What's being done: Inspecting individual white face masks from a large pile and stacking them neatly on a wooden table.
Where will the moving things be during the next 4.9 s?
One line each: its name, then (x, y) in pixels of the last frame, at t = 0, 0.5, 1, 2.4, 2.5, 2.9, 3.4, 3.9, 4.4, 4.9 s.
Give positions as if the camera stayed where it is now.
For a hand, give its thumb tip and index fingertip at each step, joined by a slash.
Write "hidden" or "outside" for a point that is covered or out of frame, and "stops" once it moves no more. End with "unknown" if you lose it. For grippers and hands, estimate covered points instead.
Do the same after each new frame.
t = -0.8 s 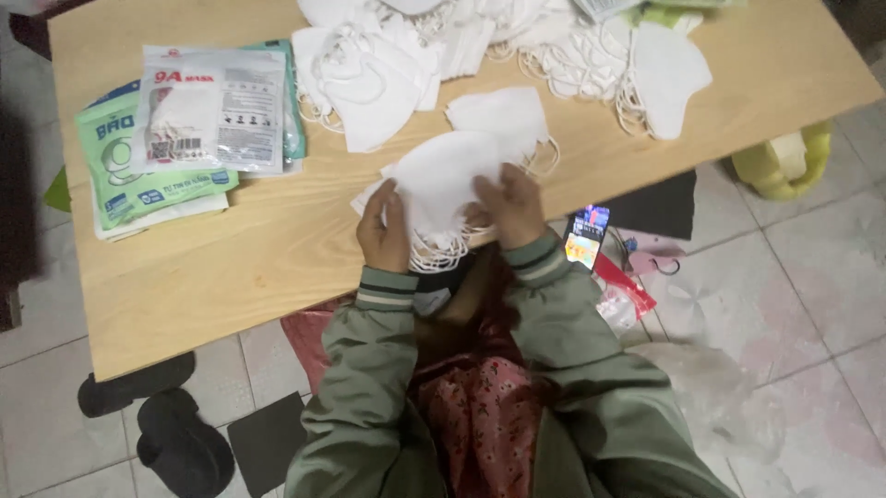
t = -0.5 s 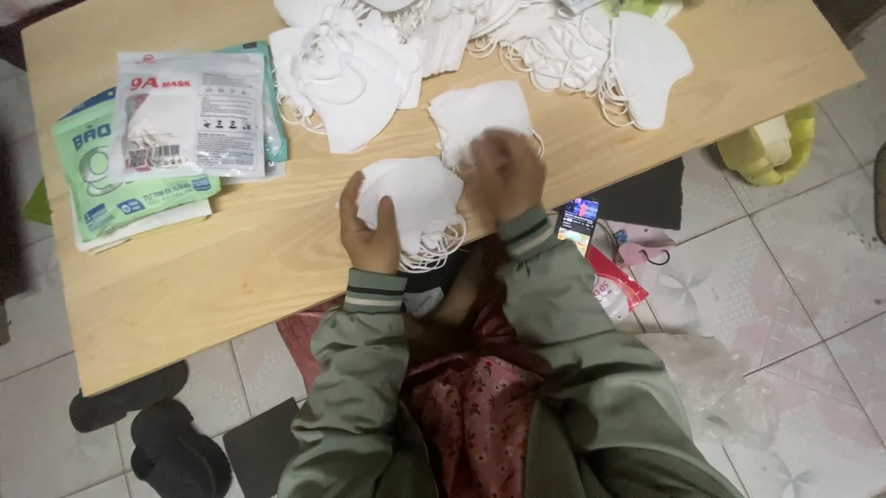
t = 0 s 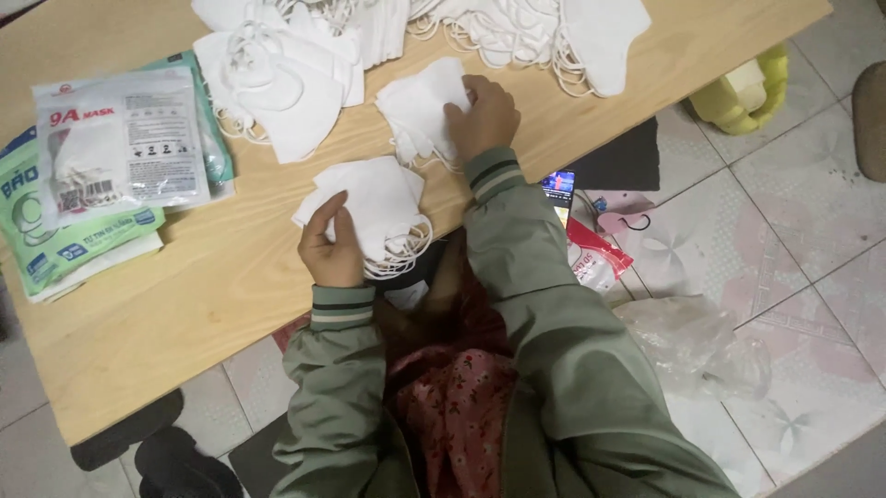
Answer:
white face mask: (425, 105) (375, 161) (369, 192) hidden hidden hidden hidden hidden hidden hidden
white face mask: hidden (435, 101) (424, 110) (371, 185) (371, 185) (371, 185) hidden hidden hidden hidden
white face mask: hidden hidden hidden (426, 109) (426, 109) (430, 101) (391, 172) (378, 178) (384, 185) hidden
white face mask: hidden hidden hidden hidden hidden hidden (407, 109) (418, 118) (437, 102) (395, 177)
left hand: (339, 210)/(341, 195) (321, 209)/(336, 192) (333, 207)/(337, 205) (339, 212)/(339, 204) (337, 207)/(338, 198) (338, 210)/(314, 194) (335, 207)/(342, 198) (339, 210)/(336, 210) (341, 212)/(338, 216) (338, 210)/(342, 215)
right hand: (452, 105)/(463, 81) (414, 157)/(420, 146) (458, 103)/(482, 86) (450, 104)/(478, 83) (448, 101)/(478, 75) (457, 94)/(469, 82) (413, 156)/(436, 154) (437, 106)/(453, 96) (459, 102)/(471, 86) (413, 152)/(415, 138)

